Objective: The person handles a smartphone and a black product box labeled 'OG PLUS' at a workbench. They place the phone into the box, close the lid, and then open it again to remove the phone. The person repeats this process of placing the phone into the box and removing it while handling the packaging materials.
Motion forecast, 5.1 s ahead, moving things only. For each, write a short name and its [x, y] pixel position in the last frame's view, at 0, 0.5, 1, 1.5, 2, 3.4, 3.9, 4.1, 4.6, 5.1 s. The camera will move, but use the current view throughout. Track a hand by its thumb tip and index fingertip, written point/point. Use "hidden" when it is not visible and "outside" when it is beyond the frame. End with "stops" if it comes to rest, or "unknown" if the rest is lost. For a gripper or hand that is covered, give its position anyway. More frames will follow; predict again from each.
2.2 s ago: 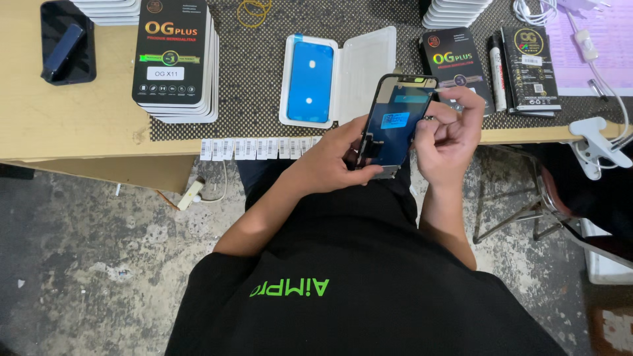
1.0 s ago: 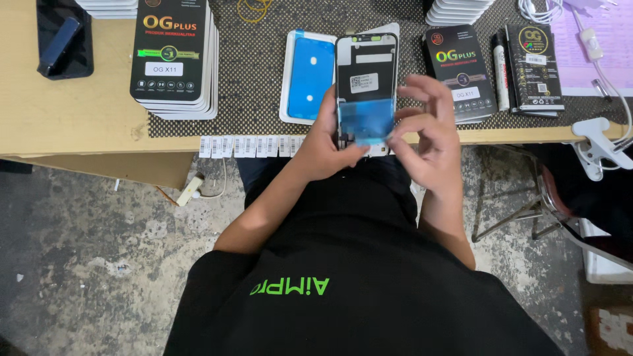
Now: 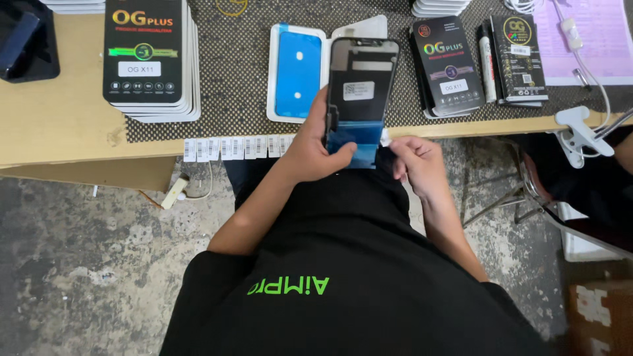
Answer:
phone screen with blue backing: [360, 99] [372, 108] [370, 107] [376, 113] [324, 74] [365, 105] [367, 104] [375, 109] [379, 111] [379, 113]
small white barcode sticker: [385, 138] [372, 126] [367, 117] [370, 123] [327, 83] [362, 118] [368, 121] [370, 122] stops
left hand: [349, 140]/[336, 79] [354, 148]/[354, 84] [353, 146]/[351, 83] [362, 155]/[364, 95] [327, 115]/[307, 53] [354, 145]/[354, 82] [356, 144]/[354, 80] [359, 150]/[364, 87] [362, 154]/[367, 91] [367, 156]/[372, 94]
right hand: [394, 142]/[390, 143] [364, 122]/[385, 121] [359, 113]/[395, 119] [365, 121]/[422, 41] [439, 76]/[438, 60] [379, 150]/[363, 110] [378, 166]/[357, 119] [386, 156]/[368, 97] [391, 205]/[361, 138] [381, 193]/[359, 123]

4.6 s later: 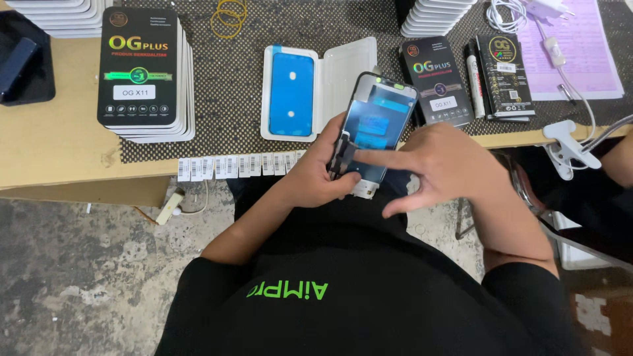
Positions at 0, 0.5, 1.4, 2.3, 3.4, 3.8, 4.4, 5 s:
phone screen with blue backing: [372, 131] [372, 133] [367, 133] [317, 90] [335, 88] [341, 91] [341, 90] [336, 93]
black OG PLUS box with white interior: [318, 90] [318, 90] [318, 90] [318, 90] [311, 86] stops
left hand: [356, 172]/[360, 112] [362, 175]/[365, 114] [350, 170]/[357, 110] [309, 122]/[304, 74] [327, 105]/[321, 60] [330, 98]/[329, 62] [332, 101]/[321, 63] [356, 145]/[328, 110]
right hand: [386, 223]/[355, 157] [376, 211]/[353, 143] [395, 190]/[383, 114] [339, 139]/[360, 93] [359, 139]/[361, 97] [349, 141]/[358, 95] [349, 142]/[358, 98] [349, 149]/[356, 103]

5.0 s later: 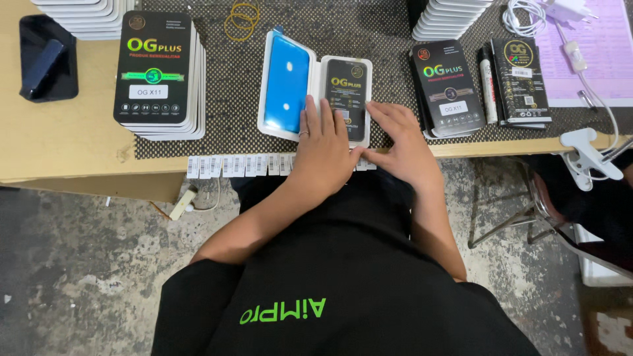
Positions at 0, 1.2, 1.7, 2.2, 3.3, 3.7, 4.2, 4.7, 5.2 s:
black OG PLUS box with white interior: [316, 91] [344, 99] [346, 98] [364, 87] [446, 85] stops
black OG PLUS box with white interior: [153, 67] [153, 67] [153, 67] [153, 67] [154, 64] [285, 69] [343, 100] stops
left hand: [364, 150]/[337, 114] [362, 183]/[360, 138] [351, 157]/[353, 128] [348, 147]/[360, 113] [192, 97]/[141, 75] [299, 129]/[267, 84] [364, 135]/[328, 109] [363, 132]/[332, 104] [360, 132]/[331, 102]
right hand: [356, 153]/[365, 108] [375, 128]/[372, 98] [364, 125]/[366, 90] [363, 120]/[379, 75] [417, 118]/[459, 69] [409, 123]/[424, 77] [364, 131]/[382, 88] [362, 136]/[384, 86] [368, 117]/[371, 88]

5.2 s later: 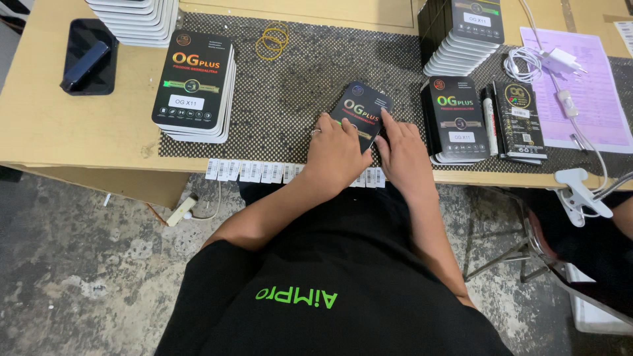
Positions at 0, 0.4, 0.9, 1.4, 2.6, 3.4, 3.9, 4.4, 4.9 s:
black OG PLUS box with white interior: [357, 120] [356, 119] [335, 114] [337, 124] [340, 119] [345, 121] stops
phone screen with OG PLUS film: hidden hidden hidden [368, 128] [368, 128] [371, 132] [374, 129] [375, 121] [386, 95]
blue adhesive sheet: hidden hidden [353, 129] [351, 104] [315, 114] [318, 109] [322, 109] stops
left hand: [369, 150]/[344, 121] [368, 147]/[342, 120] [291, 104]/[289, 76] [295, 142]/[292, 134] [295, 131]/[314, 121] [348, 164]/[352, 142] [349, 164]/[351, 140] [348, 162]/[349, 121] [348, 163]/[350, 123]
right hand: [377, 137]/[383, 111] [374, 135]/[378, 110] [361, 147]/[383, 114] [379, 132]/[386, 100] [381, 101]/[378, 94] [368, 78]/[380, 92] [375, 72]/[386, 93] [388, 88]/[385, 60] [411, 63]/[409, 41]

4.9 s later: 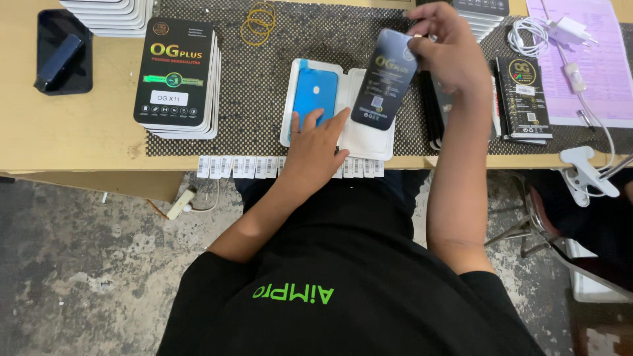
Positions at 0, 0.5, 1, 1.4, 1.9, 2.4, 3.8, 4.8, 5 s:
phone screen with OG PLUS film: [385, 79] [392, 62] [374, 76] [384, 91] [380, 108] [372, 119] [373, 147] stops
left hand: [346, 152]/[347, 110] [370, 149]/[369, 125] [360, 143]/[366, 131] [345, 150]/[348, 134] [326, 146]/[327, 118] [310, 145]/[311, 115] [314, 163]/[343, 114] [318, 129]/[329, 137] [319, 126]/[329, 140]
right hand: [411, 42]/[408, 18] [437, 12]/[441, 2] [430, 20]/[426, 22] [445, 111]/[445, 112] [435, 152]/[437, 153] [429, 165]/[429, 163] [431, 163]/[434, 161] [443, 133]/[443, 133] [443, 139]/[443, 137]

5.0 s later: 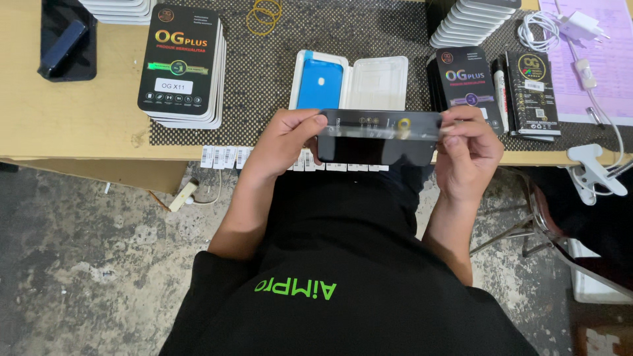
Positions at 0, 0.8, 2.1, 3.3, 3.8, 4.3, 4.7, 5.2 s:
phone screen with OG PLUS film: [378, 138] [373, 137] [391, 89] [400, 82] [389, 92] [389, 103] [374, 105] [371, 106]
left hand: [322, 119]/[332, 132] [315, 120]/[318, 140] [361, 134]/[363, 111] [370, 139]/[368, 116] [382, 102]/[383, 77] [345, 104]/[377, 81] [365, 104]/[369, 93] [358, 103]/[365, 72]
right hand: [448, 134]/[447, 131] [445, 128]/[444, 131] [371, 183]/[364, 125] [378, 134]/[385, 122] [371, 146]/[374, 135] [378, 158]/[380, 148] [364, 157]/[365, 163] [366, 157]/[368, 163]

